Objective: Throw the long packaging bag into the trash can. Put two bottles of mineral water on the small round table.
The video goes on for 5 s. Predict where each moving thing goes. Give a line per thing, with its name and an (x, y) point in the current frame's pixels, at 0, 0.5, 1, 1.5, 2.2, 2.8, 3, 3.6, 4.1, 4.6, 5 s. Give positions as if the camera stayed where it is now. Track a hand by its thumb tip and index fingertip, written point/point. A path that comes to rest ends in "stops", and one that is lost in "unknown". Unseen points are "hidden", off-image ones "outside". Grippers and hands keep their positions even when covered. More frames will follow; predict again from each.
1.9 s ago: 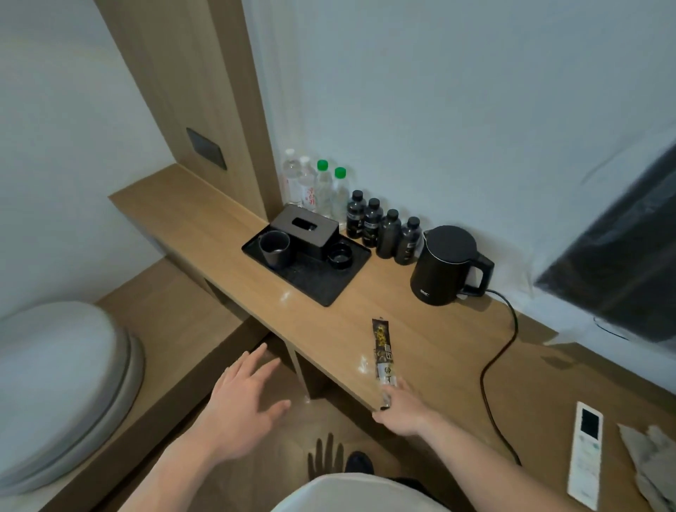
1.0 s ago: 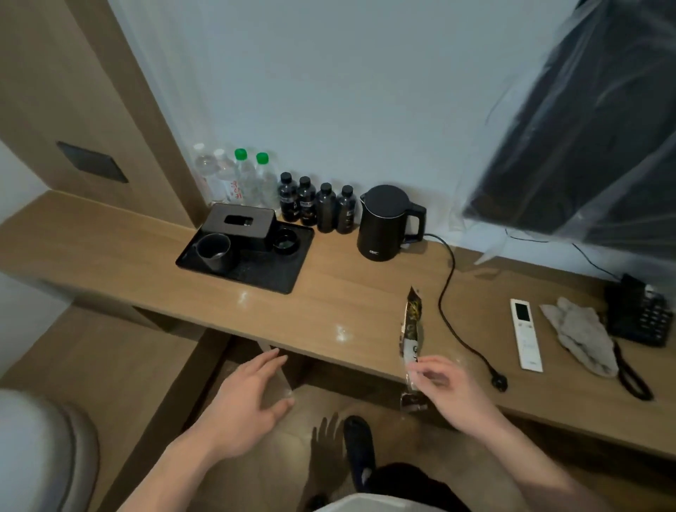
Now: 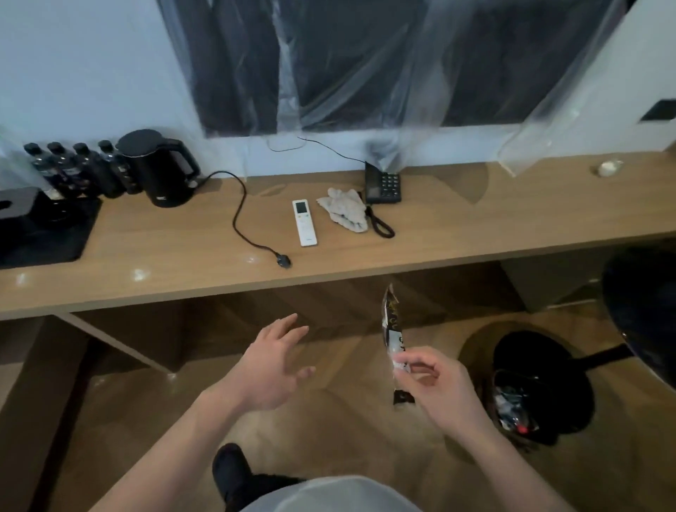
long dark packaging bag: (395, 340) (511, 370) (569, 403) (607, 408) (596, 388) hidden hidden hidden hidden hidden hidden
left hand: (317, 364)/(309, 319) (423, 369)/(413, 327) (476, 365)/(468, 328) (555, 377)/(532, 341) (589, 376)/(558, 344) (536, 385)/(494, 349) (492, 412)/(446, 373) (351, 452)/(298, 415) (177, 379)/(125, 355) (49, 349)/outside outside
right hand: (396, 374)/(394, 361) (513, 395)/(508, 384) (570, 416)/(567, 409) (611, 426)/(610, 424) (599, 395)/(588, 391) (560, 355)/(533, 329) (528, 365)/(498, 330) (418, 384)/(384, 340) (264, 316)/(235, 281) (132, 280)/(105, 252) (30, 266)/(23, 232)

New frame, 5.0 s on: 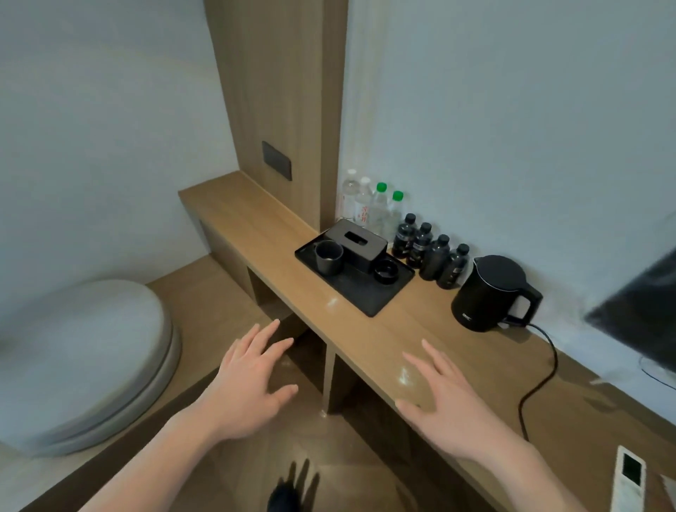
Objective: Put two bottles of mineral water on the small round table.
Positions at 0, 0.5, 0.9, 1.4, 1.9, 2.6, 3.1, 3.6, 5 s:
white-capped water bottle: (350, 196) (350, 196) (350, 196) (350, 196) (350, 196) (354, 187) (355, 158) (326, 143) outside
white-capped water bottle: (363, 204) (363, 204) (363, 204) (363, 204) (363, 204) (360, 201) (359, 193) (366, 185) outside
left hand: (299, 379)/(295, 329) (301, 296)/(300, 262) (324, 266)/(322, 240) (348, 205)/(350, 188) (357, 175)/(352, 168) (355, 183)/(359, 182) (359, 154)/(366, 146) (342, 137)/(348, 127) outside
right hand: (394, 398)/(401, 346) (389, 334)/(404, 302) (385, 282)/(397, 256) (390, 250)/(410, 233) (363, 196)/(377, 184) (358, 187)/(361, 181) (363, 178)/(362, 173) (367, 159)/(369, 147) outside

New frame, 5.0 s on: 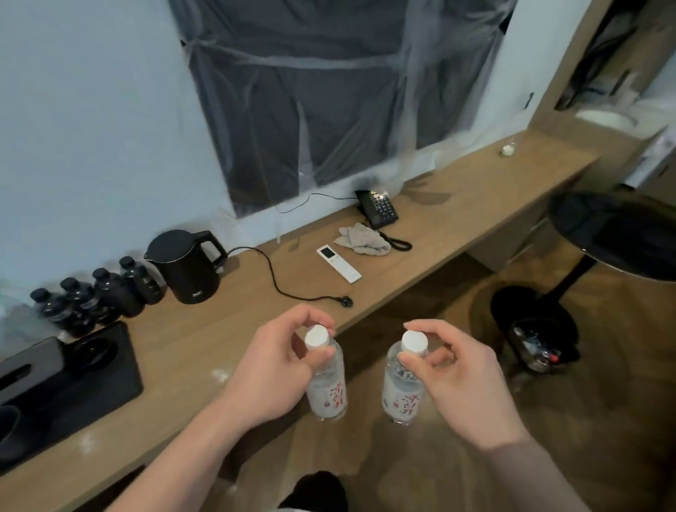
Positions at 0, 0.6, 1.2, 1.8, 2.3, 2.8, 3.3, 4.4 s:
white-capped water bottle: (325, 375) (484, 286) (583, 248) (665, 253) (656, 205) (656, 204) (643, 203) (630, 204)
white-capped water bottle: (406, 379) (543, 316) (640, 267) outside outside outside (664, 199) (605, 202)
left hand: (332, 344)/(333, 326) (496, 272)/(499, 253) (596, 235)/(598, 218) (669, 237)/(670, 226) (665, 197)/(671, 189) (665, 197)/(668, 191) (645, 197)/(647, 191) (642, 207)/(625, 190)
right hand: (404, 358)/(407, 329) (556, 298)/(556, 273) (664, 245)/(665, 228) outside outside outside (674, 189)/(673, 180) (616, 194)/(610, 187)

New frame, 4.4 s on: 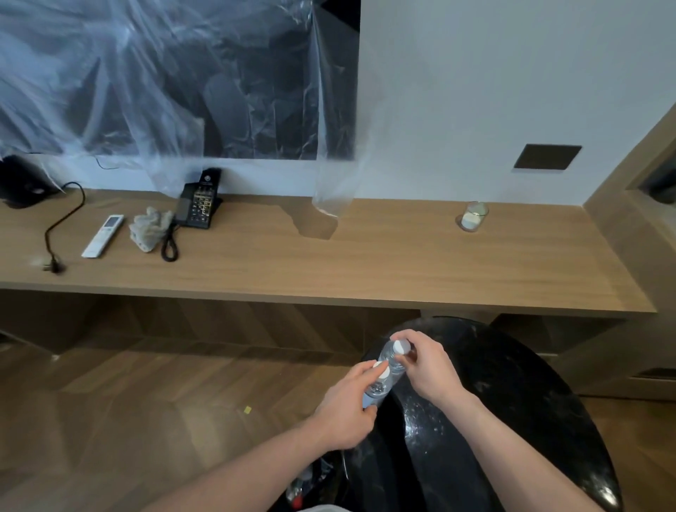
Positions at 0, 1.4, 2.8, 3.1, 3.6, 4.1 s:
left hand: (373, 406)/(386, 361) outside outside outside outside outside
right hand: (396, 359)/(391, 342) (7, 409)/(39, 347) outside outside outside outside

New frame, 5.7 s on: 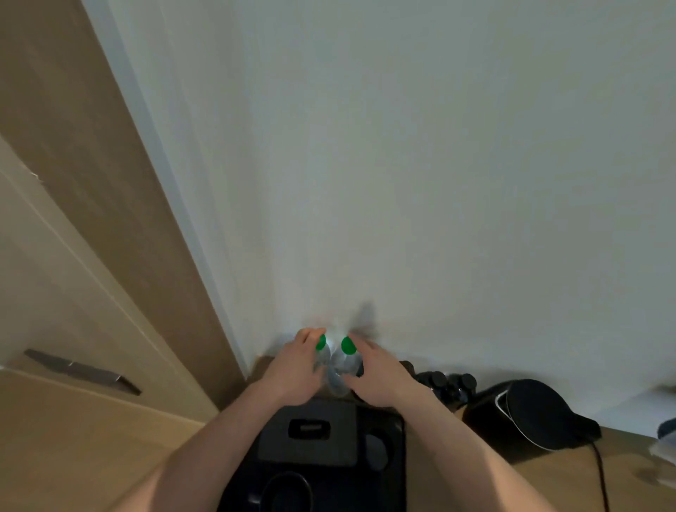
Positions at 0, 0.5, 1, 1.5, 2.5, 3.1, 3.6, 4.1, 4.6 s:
green-capped water bottle: (321, 361) (312, 370) (289, 444) outside hidden hidden hidden hidden hidden
green-capped water bottle: (343, 365) (345, 373) (367, 421) outside hidden hidden hidden hidden hidden
left hand: (323, 364)/(320, 331) (315, 358)/(316, 343) (283, 451)/(286, 422) outside unknown
right hand: (343, 373)/(351, 333) (346, 366)/(347, 360) (380, 428)/(380, 404) outside unknown

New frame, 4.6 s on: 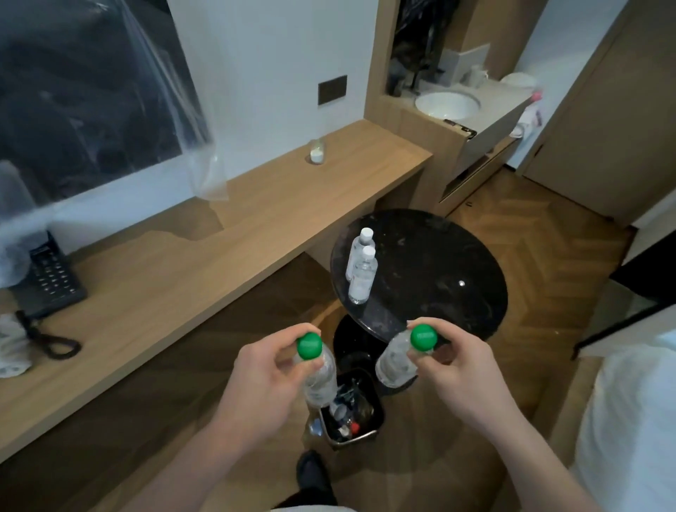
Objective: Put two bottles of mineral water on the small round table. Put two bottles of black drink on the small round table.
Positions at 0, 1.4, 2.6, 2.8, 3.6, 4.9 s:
green-capped water bottle: (316, 372) (402, 273) (399, 267) (402, 264) hidden hidden
green-capped water bottle: (402, 358) (426, 242) (376, 228) (376, 230) (376, 230) hidden
left hand: (320, 364)/(324, 333) (402, 268)/(398, 258) (400, 260)/(389, 255) (407, 260)/(388, 248) (346, 334)/(306, 315) outside
right hand: (410, 355)/(411, 327) (433, 234)/(430, 220) (392, 225)/(380, 202) (412, 226)/(400, 201) (376, 284)/(345, 265) outside

